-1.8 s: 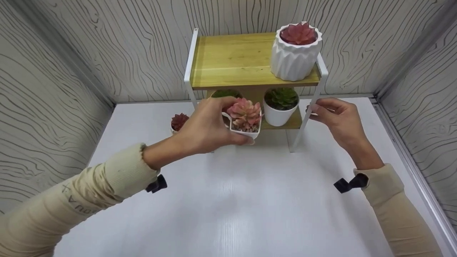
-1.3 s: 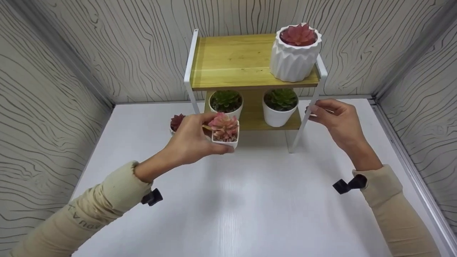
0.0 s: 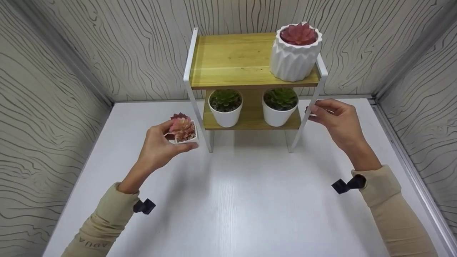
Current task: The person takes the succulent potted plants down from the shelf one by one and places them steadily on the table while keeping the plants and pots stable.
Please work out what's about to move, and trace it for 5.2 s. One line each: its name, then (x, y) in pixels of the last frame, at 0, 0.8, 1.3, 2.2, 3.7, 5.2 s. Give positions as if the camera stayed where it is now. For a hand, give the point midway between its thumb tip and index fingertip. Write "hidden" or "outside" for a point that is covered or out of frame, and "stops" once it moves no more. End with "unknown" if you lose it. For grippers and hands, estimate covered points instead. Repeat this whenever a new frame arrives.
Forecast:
pink succulent in small square white pot: (184, 133) (163, 136) (162, 143) (160, 144) (162, 144) hidden
left hand: (197, 142) (177, 143) (174, 148) (172, 150) (172, 151) (192, 132)

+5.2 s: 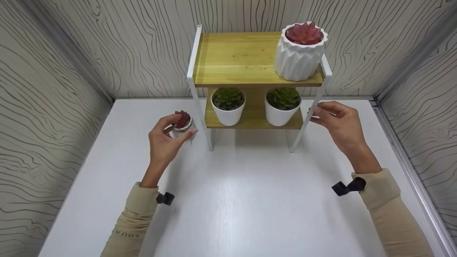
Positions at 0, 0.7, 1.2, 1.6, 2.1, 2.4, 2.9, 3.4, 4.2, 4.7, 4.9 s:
left hand: (193, 130) (205, 120) (208, 113) stops
right hand: (318, 116) (324, 113) (333, 105) (344, 94) (351, 72) (339, 63) (324, 43) (310, 48) (304, 54) stops

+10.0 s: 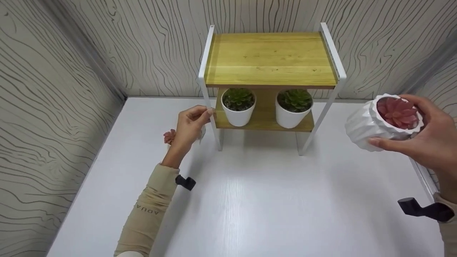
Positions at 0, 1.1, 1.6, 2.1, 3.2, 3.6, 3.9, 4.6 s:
red succulent in ribbed white pot: (384, 122) (362, 122) (344, 123) (337, 121) (329, 126) stops
right hand: (389, 128) (366, 127) (348, 128) (341, 125) (332, 130) (333, 130) (336, 128) (338, 125)

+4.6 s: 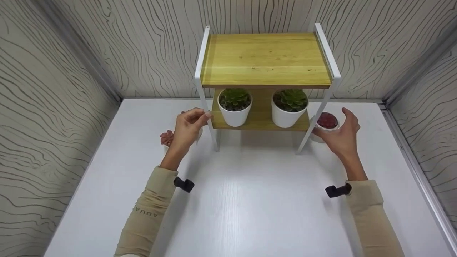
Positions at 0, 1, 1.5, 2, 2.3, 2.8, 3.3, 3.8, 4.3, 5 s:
right hand: (333, 124) (338, 129) (329, 133) (313, 133) (304, 132) (295, 127) (292, 124) (291, 117) (295, 113) (293, 108)

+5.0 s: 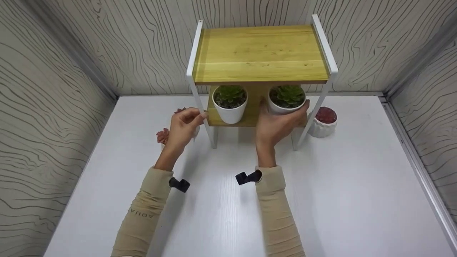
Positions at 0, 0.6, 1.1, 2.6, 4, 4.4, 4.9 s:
green succulent in smooth round white pot: (286, 104) (286, 104) (284, 105) (286, 119) (352, 127) (370, 124) (373, 123)
right hand: (291, 104) (292, 104) (289, 106) (291, 120) (355, 131) (374, 129) (376, 130)

